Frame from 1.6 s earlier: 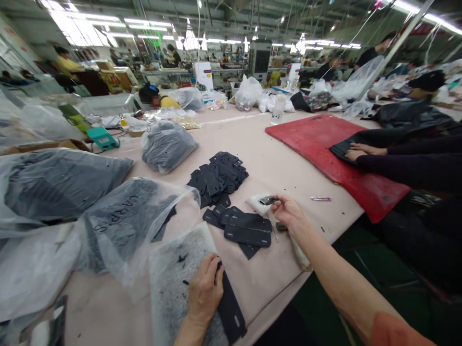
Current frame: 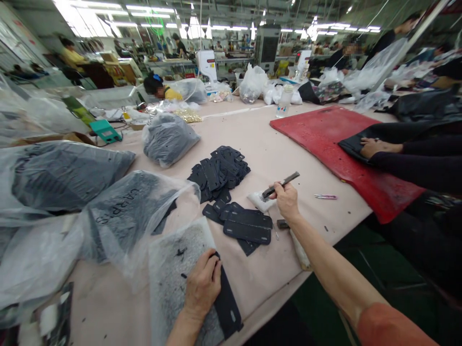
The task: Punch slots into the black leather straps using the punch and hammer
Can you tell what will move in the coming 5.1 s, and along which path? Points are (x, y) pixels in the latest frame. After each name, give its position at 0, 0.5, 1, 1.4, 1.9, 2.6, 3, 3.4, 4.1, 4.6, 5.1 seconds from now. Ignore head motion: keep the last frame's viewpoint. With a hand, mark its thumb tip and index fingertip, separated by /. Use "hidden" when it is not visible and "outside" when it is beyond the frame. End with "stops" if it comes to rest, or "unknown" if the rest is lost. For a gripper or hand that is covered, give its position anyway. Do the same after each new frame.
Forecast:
metal slot punch: (281, 185) (245, 254) (230, 280) (223, 284) (214, 287) (194, 281) (195, 262) (196, 267) (197, 267) (203, 258) (207, 255)
black leather strap: (226, 300) (222, 301) (222, 304) (223, 315) (223, 315) (223, 295) stops
left hand: (217, 263)/(220, 261) (207, 276)/(214, 267) (216, 306)/(220, 288) (219, 306)/(222, 294) (234, 318)/(230, 307) (210, 295)/(210, 289) (204, 269)/(207, 263) (207, 269)/(209, 263) (209, 267)/(212, 262) (209, 264)/(213, 259) (210, 264)/(214, 259)
right hand: (275, 183)/(274, 186) (242, 249)/(244, 253) (224, 279)/(231, 293) (219, 288)/(231, 298) (213, 298)/(221, 305) (229, 286)/(229, 266) (226, 290)/(221, 270) (225, 290)/(222, 273) (225, 289)/(222, 273) (226, 289)/(222, 272) (232, 291)/(227, 273)

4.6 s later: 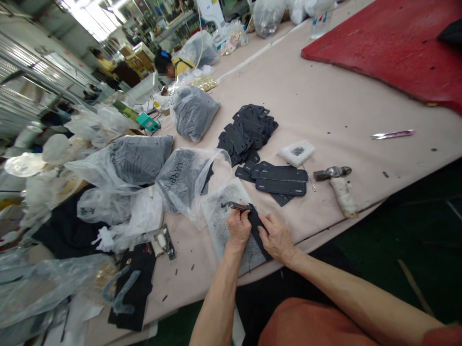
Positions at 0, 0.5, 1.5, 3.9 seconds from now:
right hand: (262, 228)/(257, 216) (267, 229)/(261, 217) (333, 204)/(339, 199) (333, 200)/(339, 197)

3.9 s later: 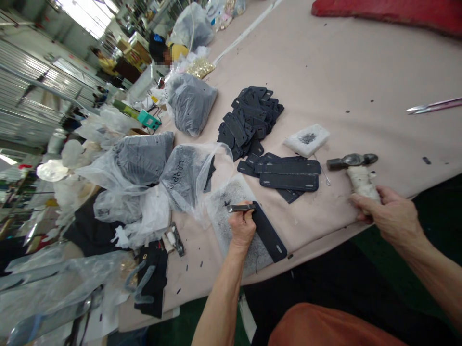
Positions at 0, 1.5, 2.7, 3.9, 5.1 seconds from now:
metal slot punch: (240, 208) (249, 200) (248, 206) (249, 203) (250, 201)
hammer with cloth-wrapped handle: (360, 180) (247, 193) (235, 206) (237, 196) hidden
right hand: (351, 196)/(359, 191) (263, 230)/(245, 183) (257, 229)/(230, 207) (257, 218)/(231, 194) unknown

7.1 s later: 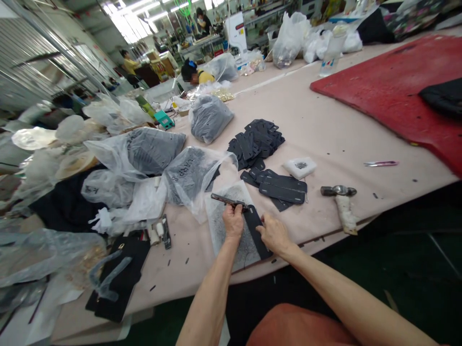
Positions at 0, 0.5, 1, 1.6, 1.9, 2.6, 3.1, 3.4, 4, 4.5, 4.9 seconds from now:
metal slot punch: (229, 201) (231, 210) (242, 219) (243, 220) (247, 221) (252, 217) (255, 214) (253, 218) (253, 214) (255, 216) (249, 216)
hammer with cloth-wrapped handle: (344, 206) (344, 206) (344, 206) (344, 206) (344, 206) (344, 204) (328, 189) (260, 217) (292, 133) (298, 201) (346, 191)
black leather strap: (256, 231) (249, 211) stops
left hand: (240, 205)/(241, 205) (241, 215)/(242, 213) (250, 223)/(252, 219) stops
right hand: (260, 227)/(262, 223) (254, 206)/(255, 207) (264, 229)/(259, 220) (263, 228)/(259, 219) (263, 228)/(259, 219) (336, 212)/(346, 207) (325, 211)/(325, 197) (285, 231)/(266, 202) (294, 217)/(272, 175) (311, 220)/(300, 196) (346, 196)/(346, 193)

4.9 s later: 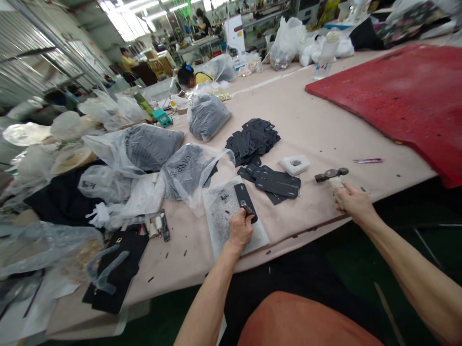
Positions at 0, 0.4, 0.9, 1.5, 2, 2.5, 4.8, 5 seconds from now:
metal slot punch: (245, 210) (242, 207) (231, 205) (228, 209) (231, 215) (235, 215) (221, 139) (225, 151)
black leather strap: (245, 202) (245, 202) (246, 204) (250, 208) (252, 208) (254, 205) (242, 136) hidden
left hand: (249, 216)/(252, 213) (248, 214)/(251, 211) (242, 211)/(243, 210) (239, 213)/(241, 212) (245, 217)/(245, 219) (247, 215)/(245, 219) (235, 139)/(232, 144) (236, 150)/(235, 155)
right hand: (336, 189)/(336, 187) (263, 215)/(260, 209) (260, 216)/(257, 214) (258, 219)/(261, 220) (257, 223)/(260, 216) (261, 223)/(260, 200) unknown

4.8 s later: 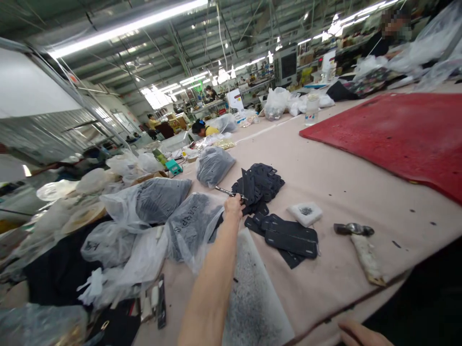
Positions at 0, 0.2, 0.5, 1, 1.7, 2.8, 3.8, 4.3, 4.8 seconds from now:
metal slot punch: (227, 192) (231, 203) (230, 246) (230, 286) (230, 288) hidden (228, 272) (237, 271) (228, 279)
black leather strap: (291, 242) (291, 242) (291, 242) (287, 241) (284, 270) (282, 289) (278, 305) (277, 305) (277, 315)
left hand: (241, 191)/(238, 196) (242, 202)/(241, 206) (242, 247)/(241, 250) (243, 291)/(243, 288) (244, 295)/(245, 293) unknown

